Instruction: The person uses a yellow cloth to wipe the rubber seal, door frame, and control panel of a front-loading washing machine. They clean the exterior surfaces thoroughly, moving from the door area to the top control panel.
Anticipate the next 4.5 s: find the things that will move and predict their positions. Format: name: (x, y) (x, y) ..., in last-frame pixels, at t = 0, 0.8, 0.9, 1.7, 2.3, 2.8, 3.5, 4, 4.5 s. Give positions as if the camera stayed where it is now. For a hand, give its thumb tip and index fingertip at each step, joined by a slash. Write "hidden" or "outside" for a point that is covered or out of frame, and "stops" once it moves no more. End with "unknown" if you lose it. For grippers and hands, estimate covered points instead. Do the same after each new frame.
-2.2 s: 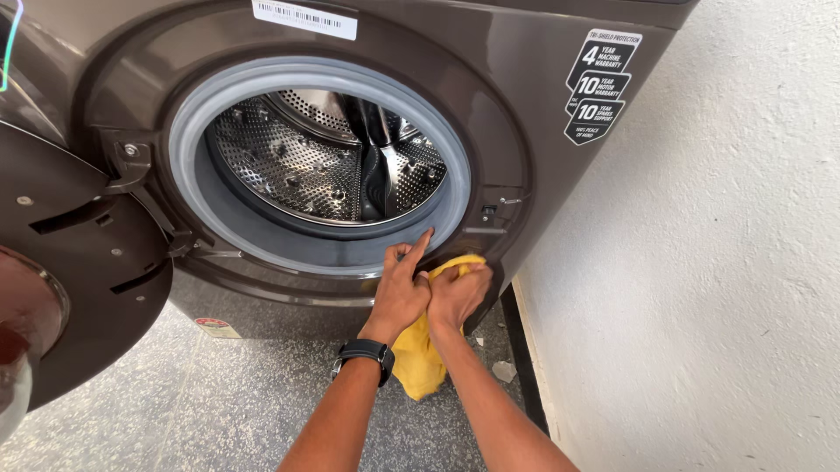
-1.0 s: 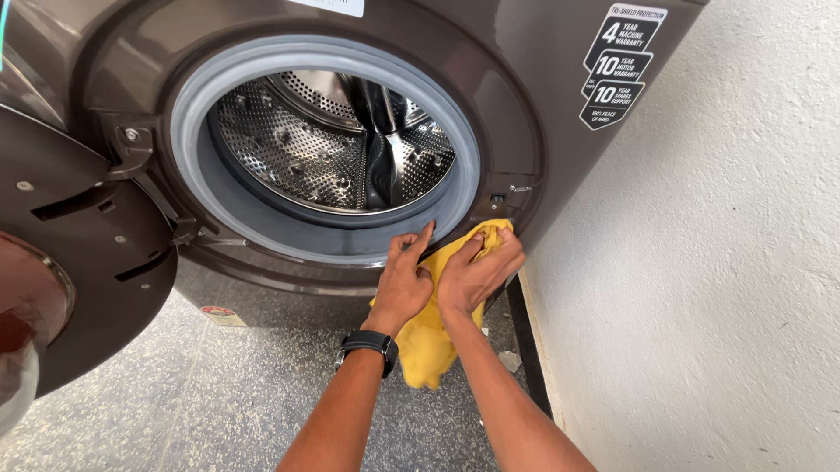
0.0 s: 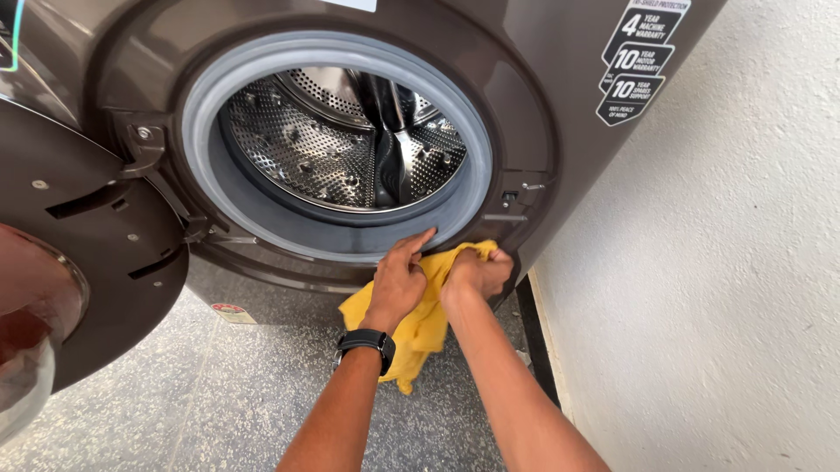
yellow cloth: (417, 317) (421, 331) (405, 337) (474, 320) (444, 291) (412, 322) (397, 334) (476, 306) (433, 330)
left hand: (409, 270)/(433, 227) (411, 270)/(433, 229) (413, 270)/(433, 229) (404, 280)/(430, 228) (403, 292)/(425, 229) (405, 291)/(426, 229) (405, 285)/(424, 230) (389, 289)/(419, 232) (382, 302)/(398, 236)
right hand: (467, 252)/(486, 250) (439, 258)/(447, 248) (429, 259)/(435, 252) (443, 265)/(458, 252) (490, 221)/(510, 213) (461, 258)/(477, 255) (421, 276)/(428, 269) (485, 236)/(505, 231) (416, 278)/(442, 273)

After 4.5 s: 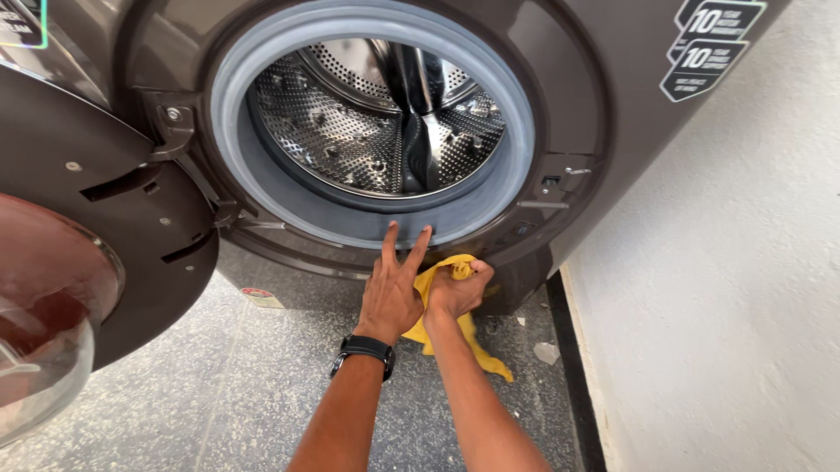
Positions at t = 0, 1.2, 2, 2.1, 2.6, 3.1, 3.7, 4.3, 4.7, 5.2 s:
yellow cloth: (459, 321) (414, 330) (464, 314) (454, 318) (468, 313) (424, 316) (492, 307) (429, 325) (417, 329) (438, 342)
left hand: (409, 292)/(428, 224) (409, 282)/(410, 231) (395, 289)/(409, 229) (399, 286)/(407, 230) (402, 291)/(409, 232) (388, 294)/(404, 233) (379, 298)/(378, 225) (379, 280)/(381, 234) (372, 294)/(383, 232) (383, 295)/(384, 235)
right hand: (443, 268)/(470, 263) (433, 275)/(440, 258) (397, 289)/(417, 260) (382, 301)/(398, 269) (406, 286)/(437, 251) (409, 297)/(410, 261) (454, 268)/(484, 244) (378, 317)/(371, 275) (439, 295)/(442, 269) (380, 300)/(375, 286)

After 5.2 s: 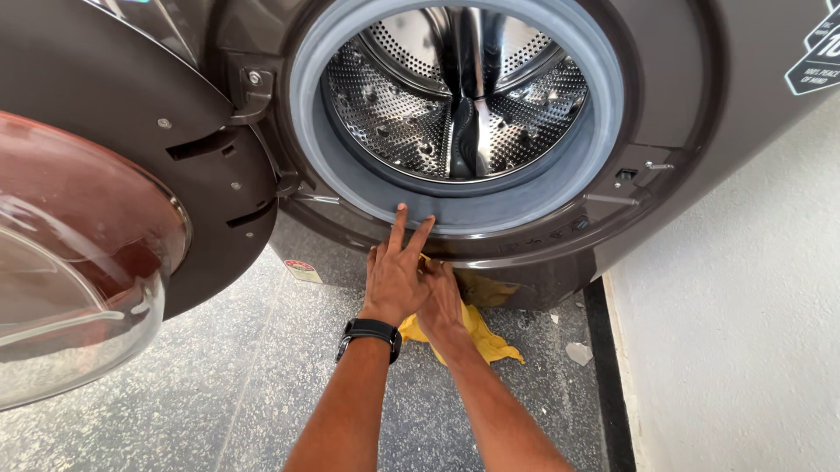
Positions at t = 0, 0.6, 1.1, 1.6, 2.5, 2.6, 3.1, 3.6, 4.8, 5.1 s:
yellow cloth: (470, 330) (462, 313) (467, 323) (484, 300) (431, 295) (445, 290) (453, 310) (405, 292) (387, 306) (348, 278)
left hand: (422, 278)/(429, 218) (414, 276)/(426, 215) (424, 269)/(426, 215) (412, 274)/(426, 213) (419, 263)/(426, 213) (412, 267)/(424, 213) (429, 261)/(432, 209) (407, 222)/(412, 237) (374, 247)/(366, 237) (316, 224)/(294, 223)
right hand: (416, 282)/(412, 269) (510, 267)/(514, 254) (414, 288)/(417, 264) (505, 255)/(548, 232) (426, 280)/(456, 236) (446, 264)/(492, 230) (454, 270)/(457, 232) (439, 251)/(423, 215) (373, 266)/(370, 222) (460, 223)/(477, 208)

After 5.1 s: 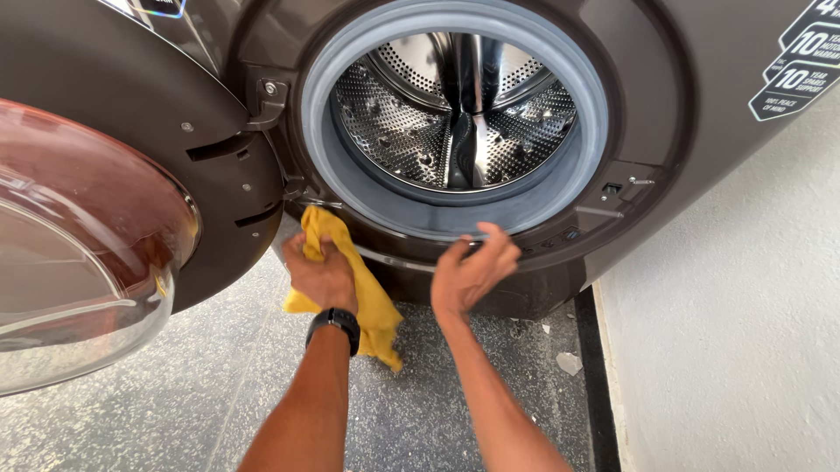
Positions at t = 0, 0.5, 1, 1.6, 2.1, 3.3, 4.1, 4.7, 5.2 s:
yellow cloth: (354, 288) (304, 273) (318, 280) (313, 282) (325, 286) (314, 279) (342, 285) (344, 305) (348, 302)
left hand: (325, 235)/(305, 234) (357, 238)/(332, 209) (347, 242)/(331, 211) (370, 246)/(333, 207) (351, 228)/(296, 205) (369, 257)/(327, 211) (291, 218)/(333, 209) (289, 237)/(322, 233) (290, 240)/(318, 240)
right hand: (465, 240)/(481, 225) (499, 217)/(573, 225) (490, 226)/(566, 226) (487, 231)/(564, 228) (485, 234)/(562, 226) (482, 249)/(556, 235) (350, 263)/(336, 217) (332, 291)/(324, 242) (326, 267)/(328, 238)

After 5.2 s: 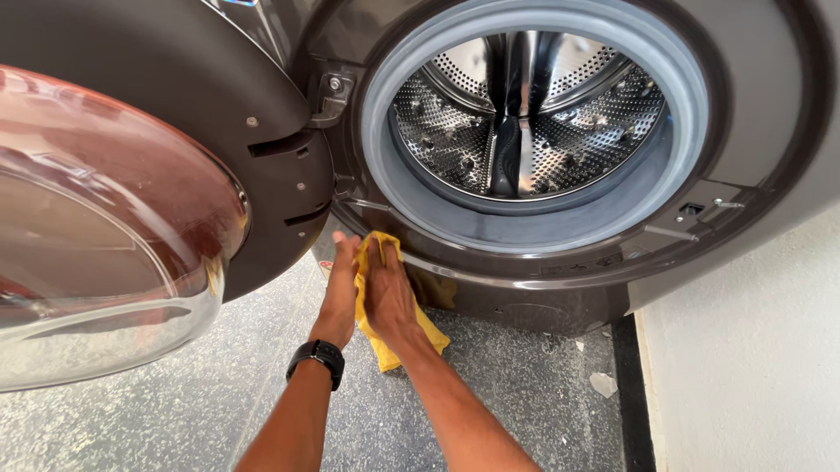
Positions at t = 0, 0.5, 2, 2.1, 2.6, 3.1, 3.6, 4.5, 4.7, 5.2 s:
yellow cloth: (383, 304) (364, 306) (427, 325) (440, 330) (467, 333) (393, 314) (398, 306) (522, 325) (545, 316) (491, 333)
left hand: (334, 235)/(357, 237) (337, 228)/(335, 222) (400, 246)/(363, 242) (405, 248)/(369, 245) (405, 246)/(376, 240) (355, 233)/(367, 230) (424, 245)/(429, 246) (475, 252)/(494, 267) (461, 251)/(477, 267) (439, 256)/(437, 262)
right hand: (365, 266)/(369, 236) (371, 287)/(365, 237) (448, 322)/(468, 277) (463, 322)/(496, 283) (435, 299)/(463, 273) (386, 287)/(391, 232) (420, 294)/(427, 250) (557, 276)/(616, 259) (562, 268)/(612, 245) (475, 287)/(527, 280)

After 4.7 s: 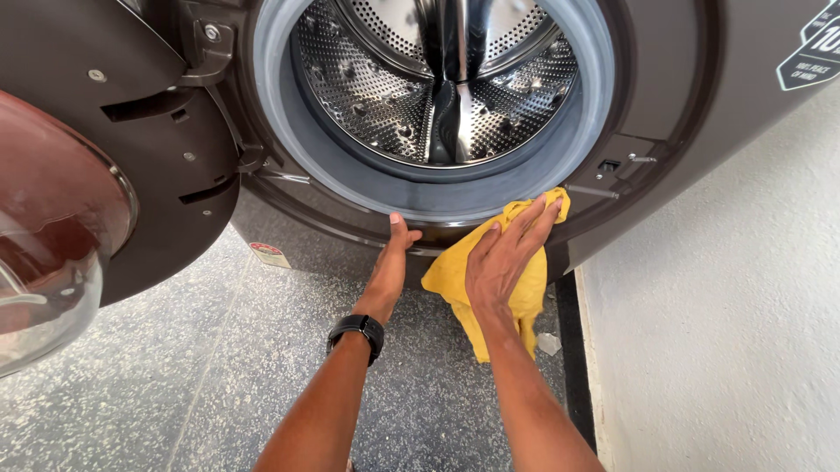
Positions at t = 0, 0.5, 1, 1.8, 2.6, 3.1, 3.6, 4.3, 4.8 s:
yellow cloth: (483, 275) (437, 297) (382, 290) (587, 268) (588, 252) (563, 263) (580, 220) (574, 204) (562, 208)
left hand: (393, 218)/(417, 233) (372, 225)/(377, 232) (369, 223)/(375, 230) (554, 170)/(545, 132) (614, 178)/(607, 133) (599, 132)/(584, 98) (576, 108)/(581, 76) (557, 99)/(562, 67) (474, 73)/(550, 43)
right hand: (497, 226)/(542, 198) (417, 253)/(469, 241) (400, 247)/(417, 250) (575, 183)/(621, 156) (662, 144)/(685, 116) (636, 155)/(650, 144) (570, 129)/(653, 66) (554, 126)/(619, 34) (571, 133)/(642, 46)

